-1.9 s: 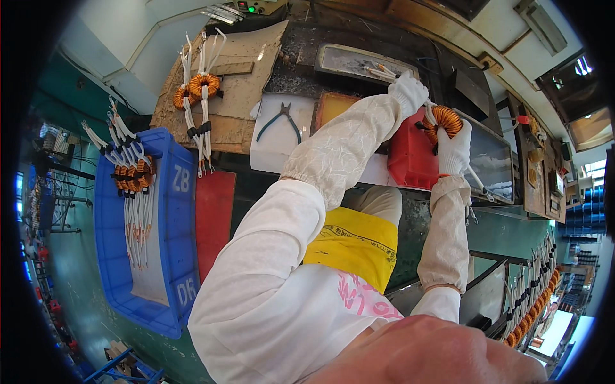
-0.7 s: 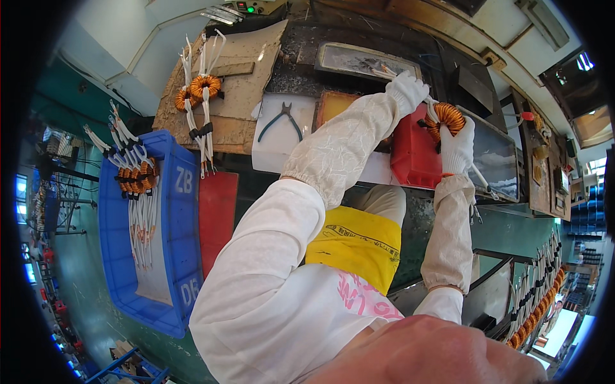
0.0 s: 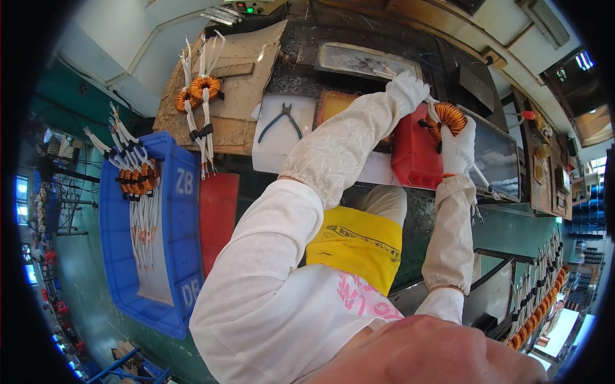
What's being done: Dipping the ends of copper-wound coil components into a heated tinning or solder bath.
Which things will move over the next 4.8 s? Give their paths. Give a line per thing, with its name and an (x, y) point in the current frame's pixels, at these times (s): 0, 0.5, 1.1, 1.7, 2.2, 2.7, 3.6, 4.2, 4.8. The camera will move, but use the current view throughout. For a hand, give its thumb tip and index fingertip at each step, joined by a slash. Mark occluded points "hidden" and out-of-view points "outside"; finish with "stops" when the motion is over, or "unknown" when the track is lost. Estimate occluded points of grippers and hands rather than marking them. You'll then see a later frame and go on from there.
copper-wound toroidal coil with white leads: (447, 121) (447, 121) (447, 122) (447, 121) (447, 121) (447, 121) (446, 123) (454, 133) (459, 140)
left hand: (420, 95)/(421, 91) (420, 95)/(421, 92) (421, 95)/(421, 93) (420, 95)/(420, 93) (421, 95)/(420, 92) (421, 95)/(420, 92) (422, 96)/(422, 93) (433, 105)/(431, 102) (441, 110)/(436, 107)
right hand: (446, 123)/(464, 118) (447, 124)/(464, 119) (446, 123)/(464, 117) (446, 123)/(464, 118) (446, 124)/(464, 118) (446, 124)/(463, 118) (446, 125)/(464, 119) (454, 136)/(473, 133) (459, 144)/(477, 142)

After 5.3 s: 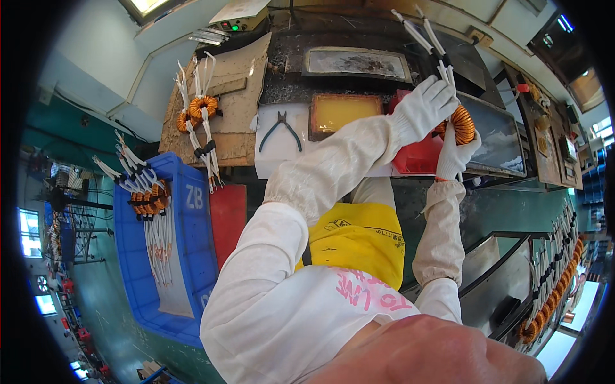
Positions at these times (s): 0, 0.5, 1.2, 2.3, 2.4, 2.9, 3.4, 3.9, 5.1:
copper-wound toroidal coil with white leads: (456, 125) (455, 130) (455, 130) (458, 139) (453, 135) stops
left hand: (439, 115)/(454, 100) (410, 156)/(415, 146) (411, 153)/(413, 143) (409, 161)/(414, 149) (403, 158)/(410, 148) (406, 156)/(408, 145) (408, 157)/(412, 144) stops
right hand: (451, 123)/(470, 127) (452, 131)/(472, 139) (452, 132)/(470, 135) (454, 141)/(474, 147) (454, 141)/(475, 147) (448, 134)/(471, 140) stops

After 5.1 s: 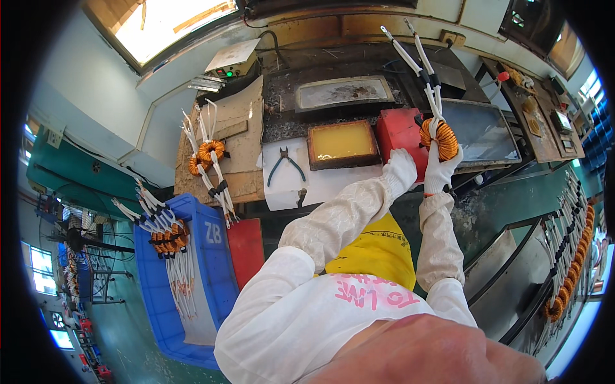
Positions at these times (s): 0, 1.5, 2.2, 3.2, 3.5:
copper-wound toroidal coil with white leads: (438, 138) (492, 220) (493, 215) (498, 215) (513, 211)
right hand: (436, 142)/(455, 142) (495, 214)/(476, 210) (495, 215)/(481, 210) (499, 215)/(512, 216) (513, 213)/(528, 207)

